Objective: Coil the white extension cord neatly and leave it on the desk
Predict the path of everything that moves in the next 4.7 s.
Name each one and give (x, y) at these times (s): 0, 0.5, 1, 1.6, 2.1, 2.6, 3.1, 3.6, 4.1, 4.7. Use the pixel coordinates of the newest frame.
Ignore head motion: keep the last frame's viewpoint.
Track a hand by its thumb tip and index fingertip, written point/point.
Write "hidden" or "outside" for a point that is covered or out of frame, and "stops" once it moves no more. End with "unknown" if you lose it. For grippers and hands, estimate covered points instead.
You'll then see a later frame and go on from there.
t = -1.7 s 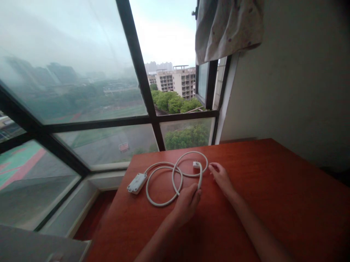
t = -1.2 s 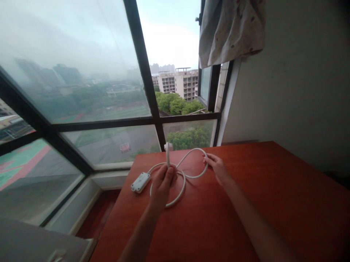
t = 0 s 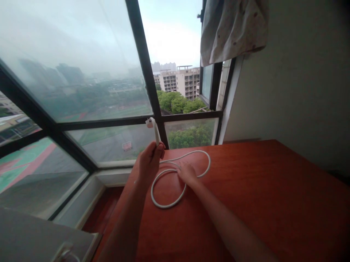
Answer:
white extension cord: (176, 171) (172, 179) (177, 182) (183, 187) (184, 187) (191, 186) (194, 189) (195, 193) (197, 190) (187, 197)
left hand: (162, 147)/(164, 151) (155, 146)/(156, 150) (156, 148)/(157, 152) (162, 151)/(163, 156) (161, 163)/(163, 167) (163, 174)/(166, 161) (208, 193)/(208, 194) (194, 175)/(206, 183) (181, 179)/(185, 185) (166, 181)/(172, 177)
right hand: (179, 168)/(178, 166) (182, 176)/(177, 173) (207, 177)/(203, 174) (223, 187)/(223, 190) (193, 149)/(193, 146) (202, 146)/(199, 146) (199, 167)/(203, 166) (198, 183)/(198, 180) (216, 169)/(204, 170) (178, 240)/(165, 239)

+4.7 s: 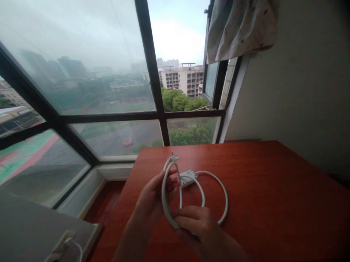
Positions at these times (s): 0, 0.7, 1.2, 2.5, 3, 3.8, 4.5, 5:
white extension cord: (189, 191) (182, 198) (184, 197) (182, 199) (176, 197) (182, 193) (181, 197) (176, 190)
left hand: (168, 175)/(174, 172) (145, 173)/(145, 174) (153, 181)/(150, 196) (155, 178)/(155, 187) (137, 185)/(137, 195) (143, 187)/(142, 195) (149, 193)/(149, 202) (141, 199)/(140, 206)
right hand: (179, 230)/(167, 228) (192, 210)/(187, 213) (184, 190)/(184, 175) (198, 164)/(192, 158) (201, 185)/(196, 178) (214, 177)/(210, 169) (188, 183)/(183, 175) (222, 136)/(217, 138)

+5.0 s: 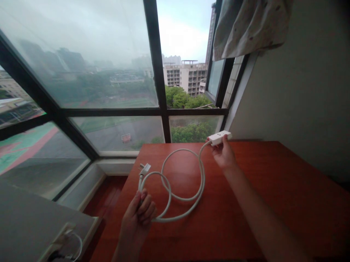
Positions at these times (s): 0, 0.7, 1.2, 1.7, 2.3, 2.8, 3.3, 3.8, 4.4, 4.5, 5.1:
white extension cord: (178, 186) (191, 196) (190, 194) (190, 193) (197, 181) (194, 194) (192, 199) (193, 198) (190, 201) stops
left hand: (143, 193)/(143, 200) (139, 189)/(139, 198) (145, 185)/(145, 193) (148, 184)/(149, 191) (165, 173)/(166, 180) (170, 173)/(170, 172) (162, 184)/(165, 183) (167, 187)/(168, 189) (163, 192)/(162, 190) (161, 189)/(161, 191) (157, 190)/(157, 195)
right hand: (225, 134)/(219, 136) (239, 141)/(238, 144) (222, 158)/(226, 152) (184, 191)/(185, 186) (203, 172)/(198, 162) (198, 228)/(186, 223) (205, 224)/(198, 229) (197, 191)/(196, 186) (186, 182)/(182, 183) (186, 182)/(183, 181) (206, 190)/(203, 189)

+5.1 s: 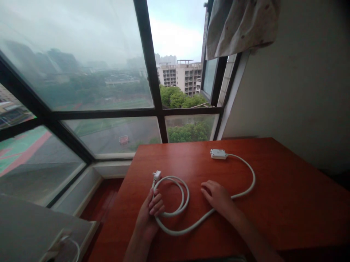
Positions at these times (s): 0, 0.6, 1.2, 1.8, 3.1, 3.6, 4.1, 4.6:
white extension cord: (188, 199) (189, 203) (189, 204) (189, 203) (191, 203) (191, 201) (193, 186) (189, 179)
left hand: (155, 191)/(155, 196) (160, 194)/(161, 197) (163, 192)/(163, 197) (158, 192)/(159, 200) (160, 189)/(160, 200) (160, 188)/(161, 199) (165, 183)/(166, 194) (167, 177)/(171, 184)
right hand: (204, 189)/(201, 188) (187, 193)/(181, 182) (189, 190)/(180, 181) (191, 191)/(185, 179) (221, 159)/(219, 149) (246, 177)/(248, 176) (236, 137)/(236, 132) (227, 134)/(222, 132)

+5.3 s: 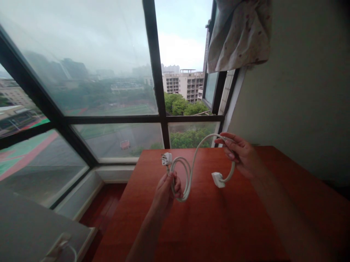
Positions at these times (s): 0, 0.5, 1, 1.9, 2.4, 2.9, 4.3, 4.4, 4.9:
white extension cord: (192, 171) (190, 170) (183, 170) (177, 181) (176, 187) (179, 188) (199, 189) (204, 187) (221, 173)
left hand: (174, 173)/(176, 178) (173, 166)/(174, 171) (166, 154)/(175, 164) (166, 172)/(163, 181) (159, 175)/(160, 181) (160, 179)/(161, 185) (186, 182)/(187, 187) (190, 180)/(190, 185) (210, 170)/(208, 170)
right hand: (226, 142)/(221, 136) (209, 157)/(202, 154) (177, 196)/(172, 199) (178, 213)/(166, 208) (198, 203)/(195, 204) (197, 190)/(195, 191) (215, 181)/(212, 181) (219, 179)/(216, 180) (233, 168)/(230, 172)

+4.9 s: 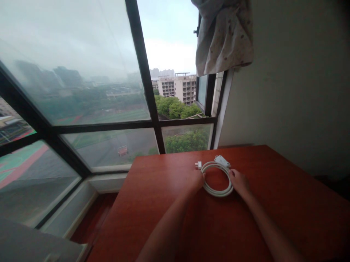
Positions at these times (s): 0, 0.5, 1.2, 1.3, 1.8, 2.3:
right hand: (229, 171)/(226, 175) (230, 167)/(231, 169) (207, 172)/(205, 169) (223, 169)/(223, 165) (233, 175)/(231, 168) (231, 175)/(228, 167)

